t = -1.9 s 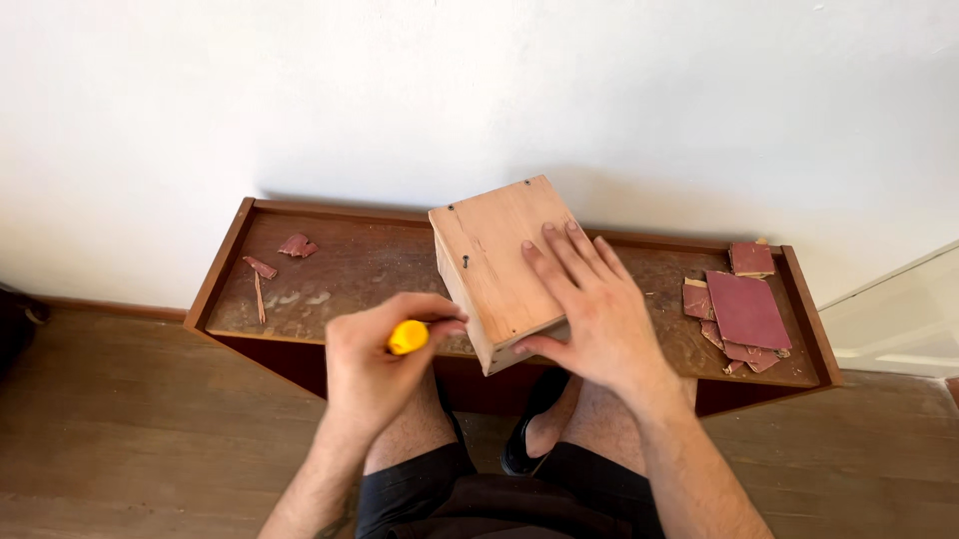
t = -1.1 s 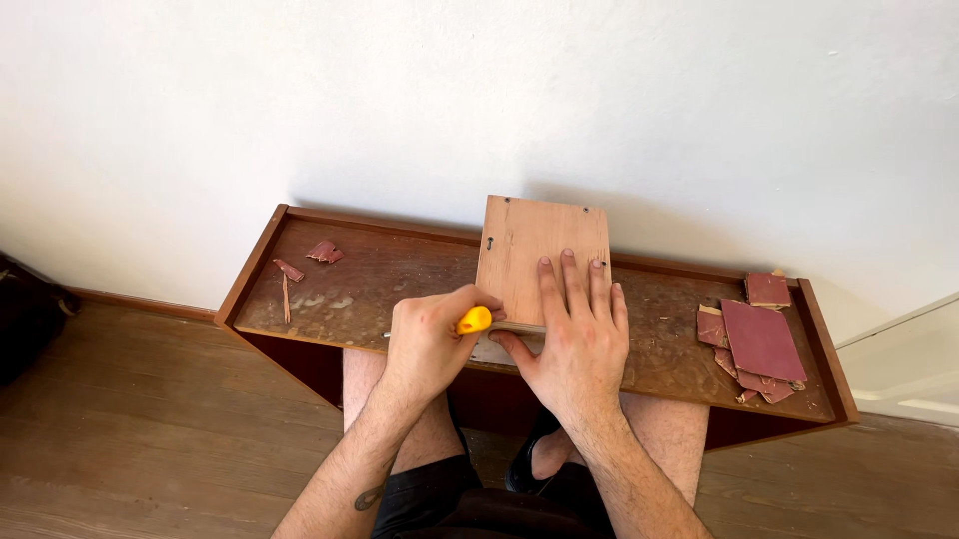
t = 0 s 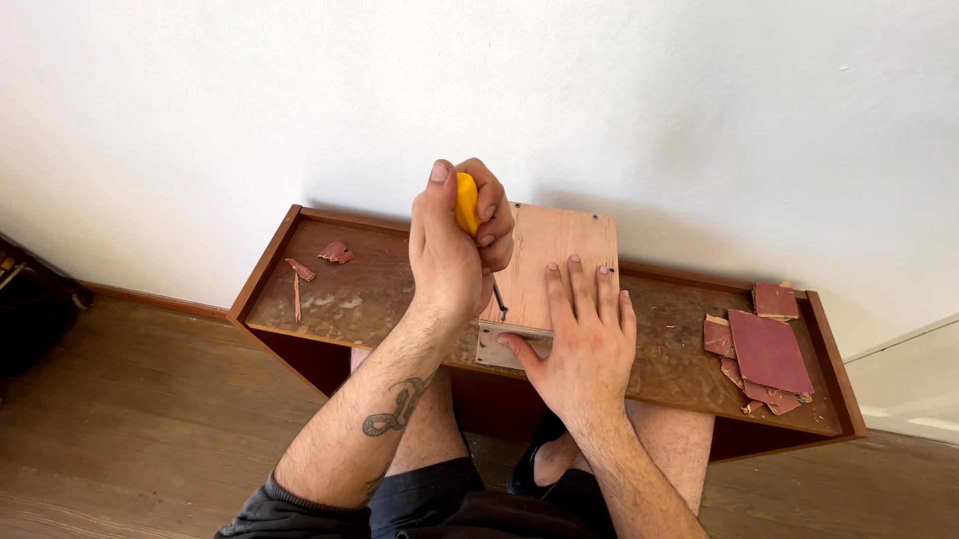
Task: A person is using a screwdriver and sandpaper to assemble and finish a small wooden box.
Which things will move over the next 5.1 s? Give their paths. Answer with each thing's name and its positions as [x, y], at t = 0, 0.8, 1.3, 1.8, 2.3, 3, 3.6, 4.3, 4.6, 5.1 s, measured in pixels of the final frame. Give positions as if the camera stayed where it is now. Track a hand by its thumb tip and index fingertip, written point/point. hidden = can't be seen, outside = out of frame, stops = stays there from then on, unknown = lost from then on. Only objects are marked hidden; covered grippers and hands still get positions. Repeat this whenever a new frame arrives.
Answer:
yellow-handled screwdriver: [475, 232] [485, 236] [522, 246] [518, 249] [515, 253] [553, 250] [517, 248] [511, 229] [540, 239] [535, 238]
left hand: [437, 159]/[485, 213] [452, 168]/[499, 219] [512, 174]/[549, 194] [518, 174]/[553, 212] [499, 192]/[538, 218] [536, 182]/[575, 195] [509, 181]/[541, 181] [493, 156]/[539, 197] [553, 180]/[592, 186] [523, 175]/[561, 189]
right hand: [495, 340]/[550, 268] [496, 340]/[549, 268] [497, 339]/[551, 270] [497, 339]/[551, 270] [505, 342]/[551, 270] [515, 333]/[555, 268] [506, 343]/[552, 270] stops

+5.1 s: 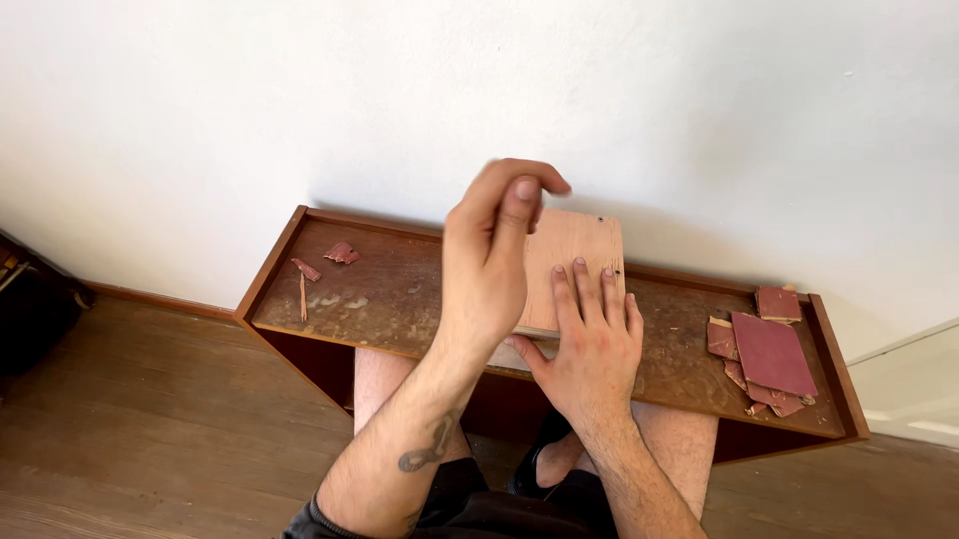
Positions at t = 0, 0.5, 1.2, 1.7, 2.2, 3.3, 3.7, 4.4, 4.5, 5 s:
yellow-handled screwdriver: [542, 240] [538, 239] [538, 249] [536, 241] [533, 260] [533, 255] [539, 253] [527, 253] stops
left hand: [531, 178]/[568, 192] [534, 180]/[580, 208] [529, 218]/[537, 265] [537, 335]/[537, 292] [535, 333]/[526, 298] [532, 333]/[522, 303] stops
right hand: [507, 340]/[557, 272] [507, 339]/[556, 270] [563, 237]/[524, 186] [546, 211]/[520, 169] [544, 230]/[507, 190] [511, 243]/[510, 199] [521, 240]/[524, 195] [505, 236]/[535, 194] [531, 230]/[525, 189] [542, 223]/[516, 183]

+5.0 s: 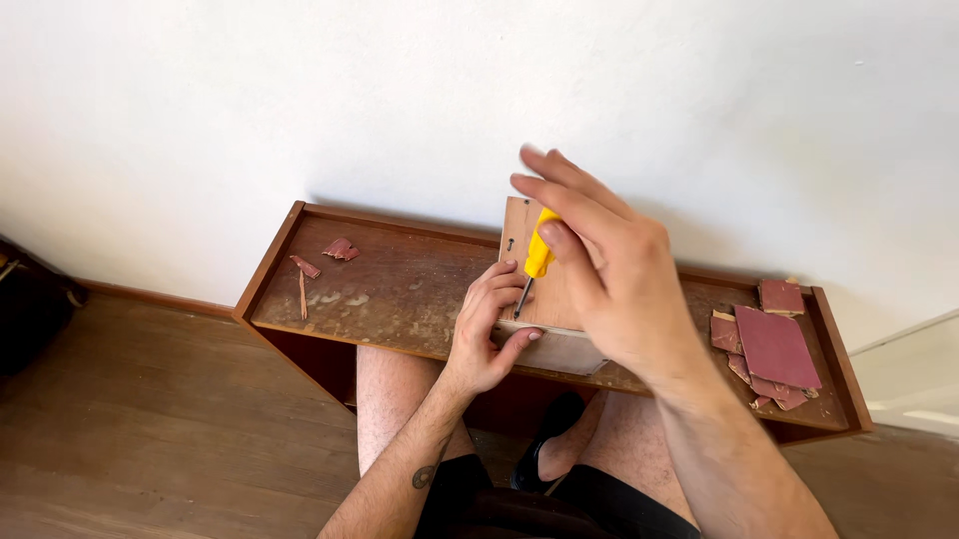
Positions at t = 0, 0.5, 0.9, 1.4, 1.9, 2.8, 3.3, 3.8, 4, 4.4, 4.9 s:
left hand: [537, 328]/[526, 299] [536, 327]/[526, 300] [536, 327]/[525, 299] [535, 328]/[524, 300] [536, 329]/[525, 300] [537, 328]/[526, 300] [536, 328]/[525, 299] [537, 328]/[526, 300] [537, 329]/[527, 300] [538, 331]/[529, 300] [554, 249]/[564, 185]
right hand: [553, 218]/[526, 178] [534, 229]/[529, 201] [518, 261]/[521, 220] [534, 249]/[514, 222] [545, 240]/[505, 195] [517, 236]/[542, 204] [519, 248]/[539, 203] [535, 239]/[528, 211] [528, 235]/[533, 188] [526, 242]/[515, 208] [542, 248]/[563, 218]

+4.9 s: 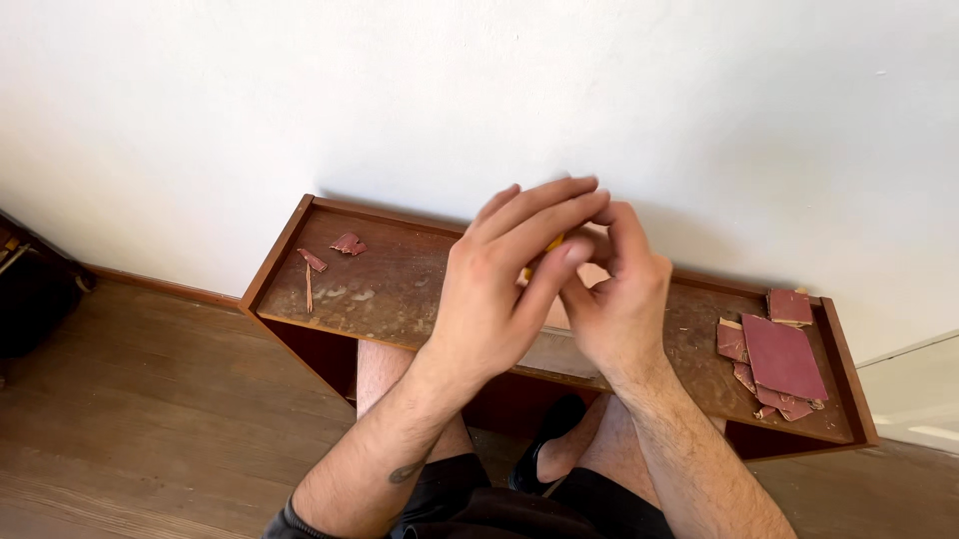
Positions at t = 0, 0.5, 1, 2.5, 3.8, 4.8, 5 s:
small wooden box: [569, 290] [566, 294] [567, 289] [600, 286] stops
yellow-handled screwdriver: [547, 252] [540, 266] [532, 280] [628, 241] hidden [668, 228] [653, 232]
left hand: [566, 252]/[578, 189] [583, 193]/[584, 245] [546, 182]/[548, 243] [639, 142]/[645, 209] [665, 145]/[674, 199] [676, 138]/[699, 219] [707, 166]/[714, 191]
right hand: [552, 251]/[574, 222] [561, 326]/[581, 277] [541, 331]/[577, 273] [583, 323]/[635, 263] [577, 320]/[627, 263] stops

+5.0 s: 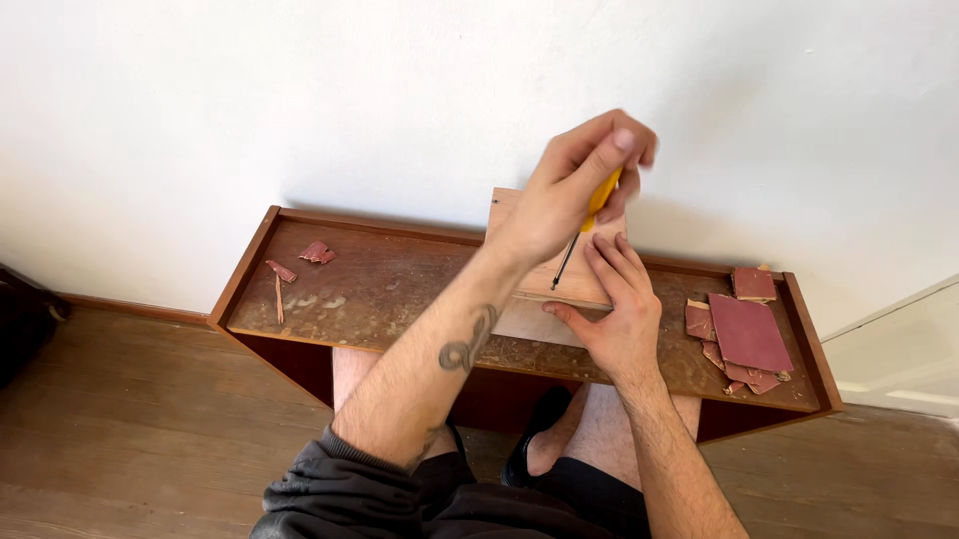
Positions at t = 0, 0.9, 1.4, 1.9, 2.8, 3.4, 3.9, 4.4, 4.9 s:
left hand: [635, 150]/[645, 173] [574, 199]/[604, 213] [578, 255]/[591, 247] [576, 253]/[586, 256] [579, 255]/[578, 262] [578, 259]/[577, 264] [579, 260]/[583, 264] [578, 262]/[583, 267] [578, 262]/[583, 274]
right hand: [541, 308]/[586, 248] [603, 185]/[581, 158] [579, 185]/[567, 141] [600, 173]/[572, 131] [596, 177]/[567, 133] [595, 186]/[566, 150] [581, 195]/[576, 149] [577, 200]/[570, 157] [584, 208]/[562, 165]

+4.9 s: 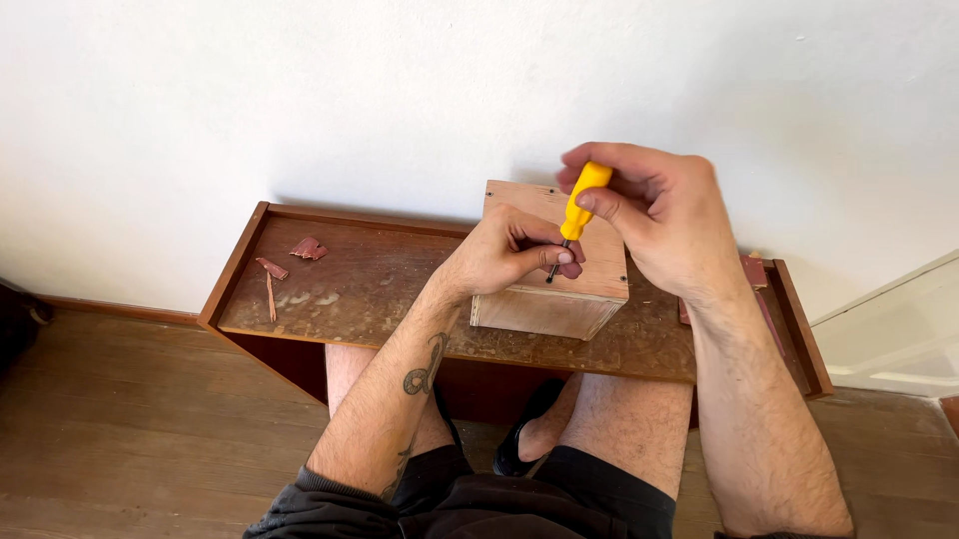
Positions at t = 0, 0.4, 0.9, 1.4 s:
right hand: [581, 200]/[559, 156] [585, 199]/[557, 143] [571, 212]/[555, 155] [560, 198]/[574, 171]

